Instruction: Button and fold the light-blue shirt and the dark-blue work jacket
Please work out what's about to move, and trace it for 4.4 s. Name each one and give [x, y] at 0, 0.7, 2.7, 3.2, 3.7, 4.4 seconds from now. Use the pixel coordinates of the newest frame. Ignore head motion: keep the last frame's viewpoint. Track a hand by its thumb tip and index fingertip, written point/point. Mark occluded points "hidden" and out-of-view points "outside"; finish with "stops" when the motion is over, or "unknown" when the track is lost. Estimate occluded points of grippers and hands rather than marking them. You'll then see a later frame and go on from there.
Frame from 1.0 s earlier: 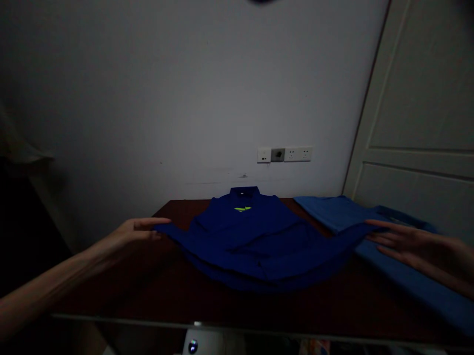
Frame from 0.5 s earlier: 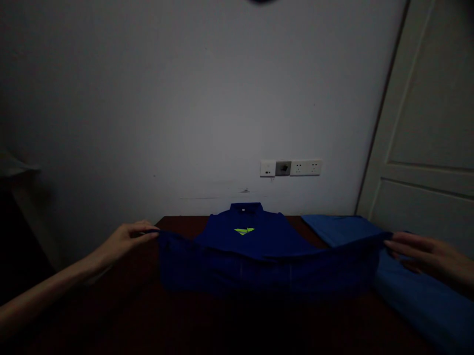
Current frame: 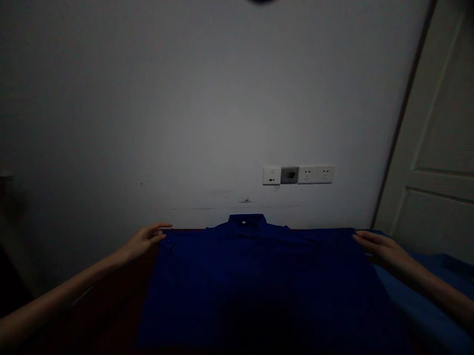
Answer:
dark-blue work jacket: [256, 281] [255, 272] [250, 264] stops
left hand: [168, 235]/[174, 228] [195, 242]/[196, 243] [202, 230]/[203, 231] [192, 232]/[195, 231] [169, 273]/[157, 285] [170, 290]/[159, 297]
right hand: [351, 238]/[351, 242] [303, 240]/[301, 234] [300, 228]/[296, 225] [305, 229]/[303, 225] [343, 271]/[343, 271] [349, 279]/[348, 282]

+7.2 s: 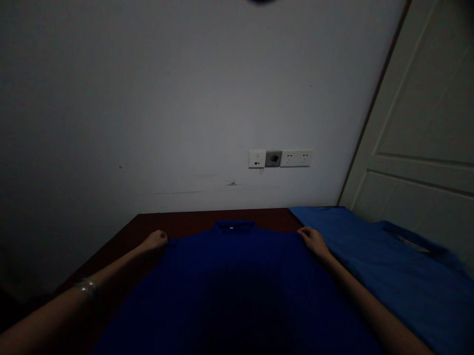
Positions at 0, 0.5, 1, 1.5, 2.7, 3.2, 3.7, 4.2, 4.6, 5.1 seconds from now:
dark-blue work jacket: [237, 286] [238, 287] [237, 286] [236, 279] [235, 270] stops
left hand: [165, 243]/[166, 245] [176, 242]/[172, 245] [171, 241]/[178, 238] [216, 226]/[216, 222] [219, 219]/[220, 217] [218, 222]/[223, 217] [220, 219]/[221, 220] [222, 215]/[223, 215] [219, 217]/[221, 217] [217, 220]/[217, 221]

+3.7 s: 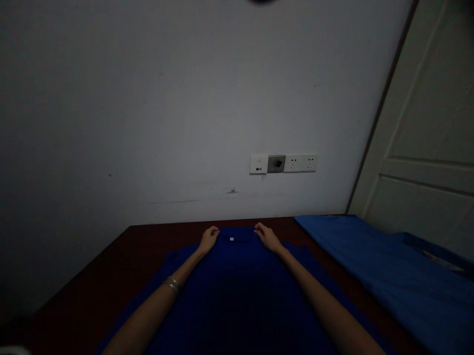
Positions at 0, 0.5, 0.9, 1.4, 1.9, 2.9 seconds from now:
left hand: [219, 231]/[221, 233] [221, 227]/[223, 227] [218, 229]/[220, 229] [216, 233]/[216, 233] [223, 243]/[227, 240] [218, 260]/[227, 252]
right hand: [255, 231]/[254, 231] [256, 229]/[257, 230] [256, 229]/[255, 230] [255, 233]/[255, 232] [261, 240]/[258, 239] [264, 252]/[257, 244]

